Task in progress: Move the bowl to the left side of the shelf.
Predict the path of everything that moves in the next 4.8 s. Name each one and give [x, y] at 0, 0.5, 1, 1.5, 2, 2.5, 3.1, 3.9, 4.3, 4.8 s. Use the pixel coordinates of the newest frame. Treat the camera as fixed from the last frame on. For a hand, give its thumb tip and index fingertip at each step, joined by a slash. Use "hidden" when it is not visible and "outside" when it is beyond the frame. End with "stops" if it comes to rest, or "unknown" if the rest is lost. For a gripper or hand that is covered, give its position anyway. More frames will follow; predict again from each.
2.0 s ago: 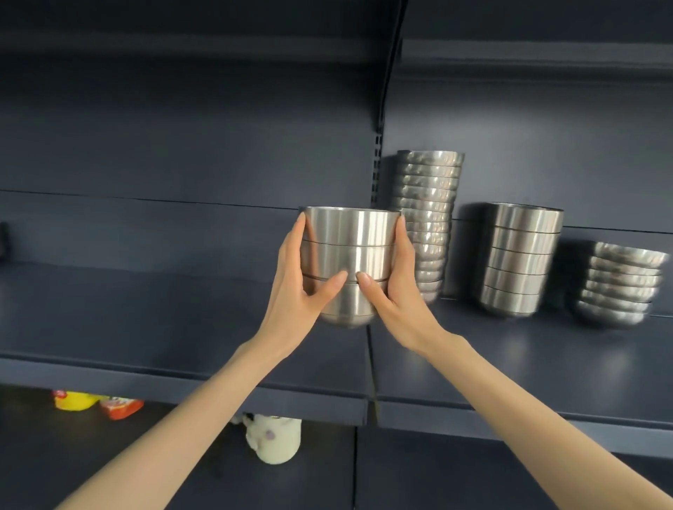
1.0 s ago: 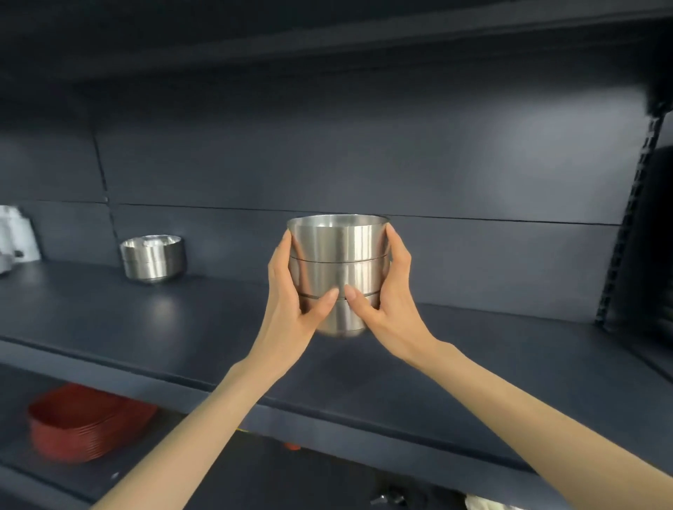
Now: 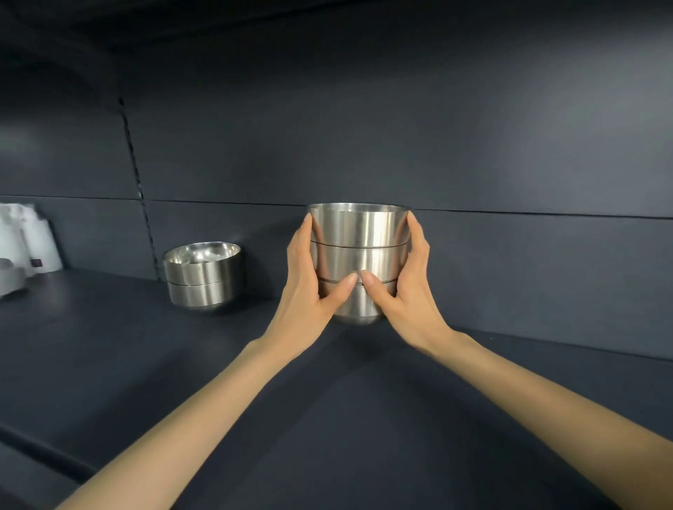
stack of three steel bowls: [360, 262] [240, 212] [178, 209] [174, 222] [172, 221] [168, 220] [168, 221] [178, 224] [178, 224] hidden
left hand: [356, 271]/[307, 213] [240, 219]/[212, 167] [179, 216]/[156, 173] [175, 227]/[159, 190] [158, 232]/[161, 206] [153, 211]/[154, 188] [159, 227]/[154, 203] [170, 353]/[219, 277] [369, 443]/[365, 315] outside/[660, 334]
right hand: [360, 271]/[410, 215] [248, 219]/[298, 178] [187, 217]/[232, 179] [181, 230]/[225, 194] [185, 242]/[228, 202] [180, 227]/[221, 190] [181, 239]/[219, 197] [350, 361]/[415, 279] outside unknown

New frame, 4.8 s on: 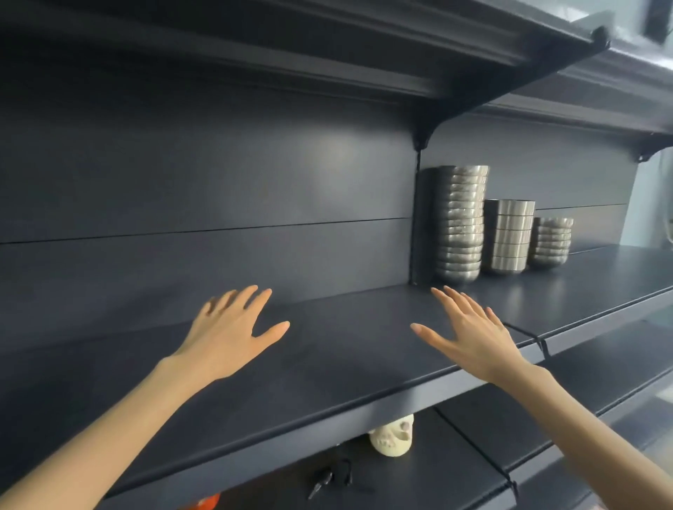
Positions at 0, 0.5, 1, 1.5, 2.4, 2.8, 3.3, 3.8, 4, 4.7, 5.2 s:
stack of three steel bowls: [512, 222] [512, 222] [512, 222] [512, 222] [512, 222] [512, 222] [514, 222] [516, 222] [515, 222] [523, 210] [536, 213]
left hand: [286, 319]/[270, 280] [385, 291]/[364, 264] [481, 287]/[448, 264] [555, 289]/[516, 267] [533, 244]/[509, 227] [526, 218]/[505, 200] [519, 218]/[501, 203] [520, 217]/[502, 200] [520, 218]/[502, 200] [526, 206]/[509, 187] [543, 207]/[527, 186]
right hand: [415, 326]/[433, 283] [494, 296]/[503, 267] [583, 292]/[579, 263] [647, 292]/[636, 264] [564, 244]/[552, 225] [545, 221]/[542, 195] [523, 221]/[528, 201] [525, 220]/[533, 199] [525, 221]/[532, 200] [532, 210]/[541, 188] [545, 210]/[555, 190]

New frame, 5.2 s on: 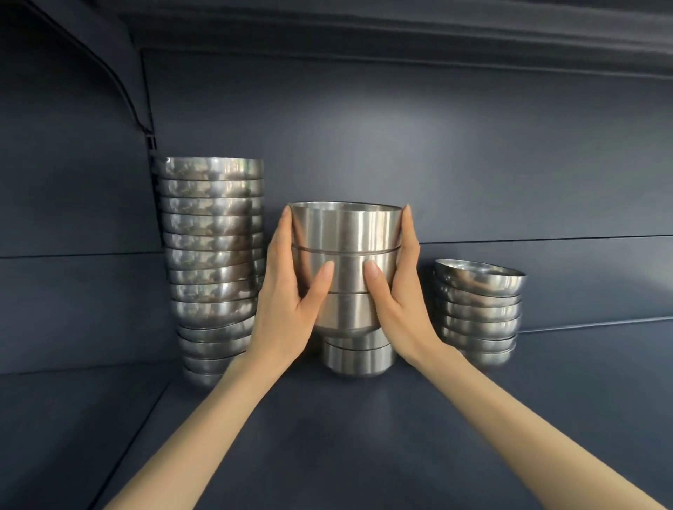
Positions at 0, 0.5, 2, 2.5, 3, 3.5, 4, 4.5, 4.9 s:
stack of three steel bowls: [346, 267] [323, 326] hidden outside outside outside outside outside outside
left hand: [330, 259]/[290, 204] [301, 320]/[251, 246] unknown
right hand: [362, 262]/[406, 212] [349, 317]/[402, 251] unknown

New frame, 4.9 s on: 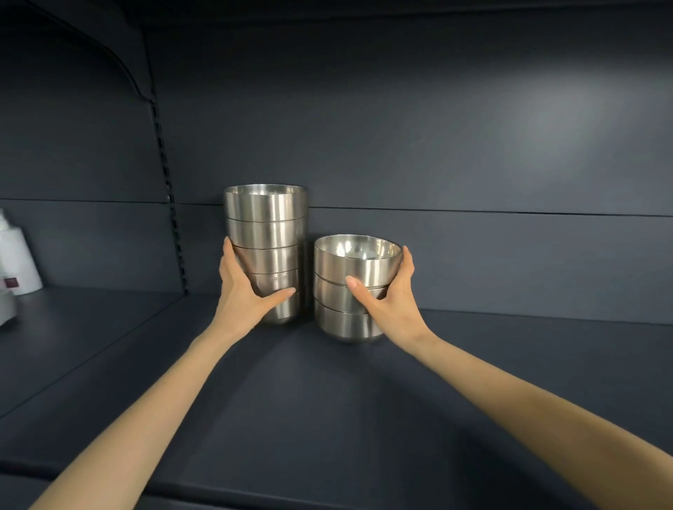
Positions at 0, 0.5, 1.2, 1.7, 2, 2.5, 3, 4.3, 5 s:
left hand: [293, 288]/[226, 238] [285, 290]/[221, 240] [343, 295]/[309, 261] [354, 294]/[315, 266] [356, 291]/[309, 248] [338, 299]/[316, 273] [358, 350]/[340, 288] outside outside
right hand: [345, 280]/[400, 242] [338, 275]/[385, 241] [353, 277]/[372, 247] [361, 276]/[381, 250] [365, 279]/[384, 251] [373, 301]/[391, 269] [470, 358]/[497, 293] outside outside

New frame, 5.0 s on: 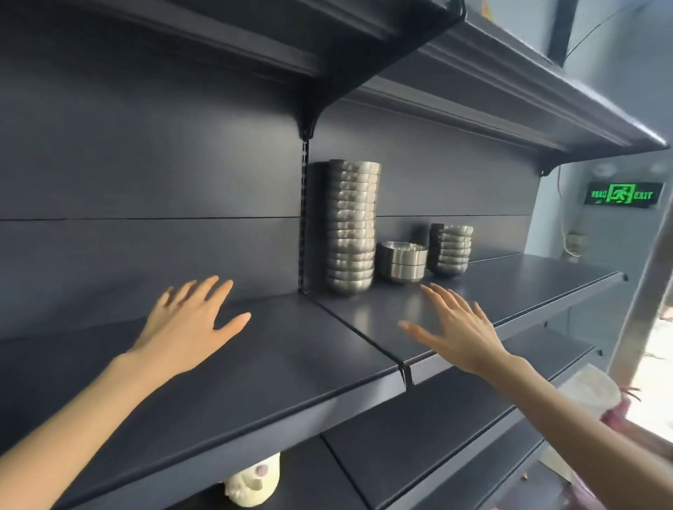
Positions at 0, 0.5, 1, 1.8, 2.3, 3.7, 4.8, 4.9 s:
stack of two steel bowls: [402, 262] [402, 262] [402, 262] [407, 260] [409, 261] [421, 261] [162, 297] [101, 297]
left hand: [249, 310]/[230, 272] [333, 291]/[312, 261] [424, 272]/[397, 255] [410, 255]/[378, 244] [415, 260]/[383, 244] [433, 262]/[400, 238] [180, 305]/[60, 253] [109, 302]/outside
right hand: [402, 322]/[422, 280] [452, 304]/[464, 274] [488, 282]/[485, 259] [421, 255]/[416, 247] [422, 262]/[414, 246] [441, 266]/[422, 235] [191, 295]/[201, 249] [137, 290]/[142, 247]

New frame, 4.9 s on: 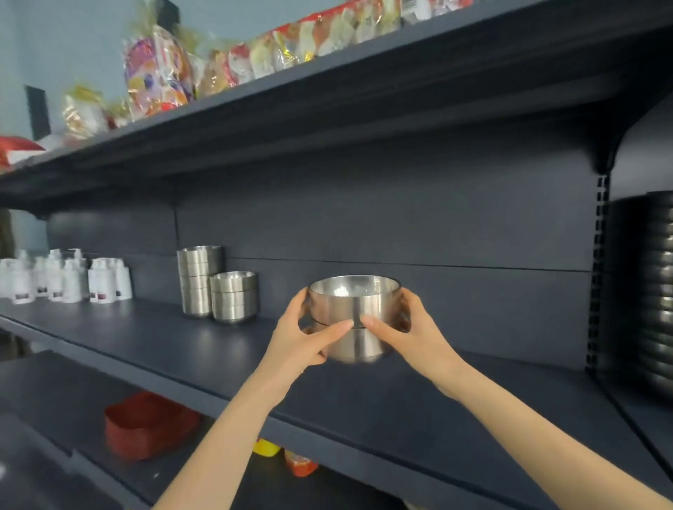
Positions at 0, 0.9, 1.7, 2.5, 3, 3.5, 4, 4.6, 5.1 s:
stack of two steel bowls: [354, 317] [275, 284] [226, 257] [232, 264] [230, 264] stops
left hand: [349, 321]/[314, 280] [265, 283]/[250, 265] [212, 262]/[210, 245] [223, 279]/[212, 260] [219, 283]/[211, 264] [197, 290]/[176, 266] [194, 291]/[176, 265] [174, 297]/[181, 282] [171, 311]/[199, 294]
right hand: [365, 317]/[386, 289] [269, 284]/[299, 265] [211, 259]/[251, 244] [220, 265]/[255, 253] [212, 262]/[254, 251] [210, 306]/[237, 269] [209, 304]/[234, 268] [210, 309]/[239, 283] [223, 326]/[267, 303]

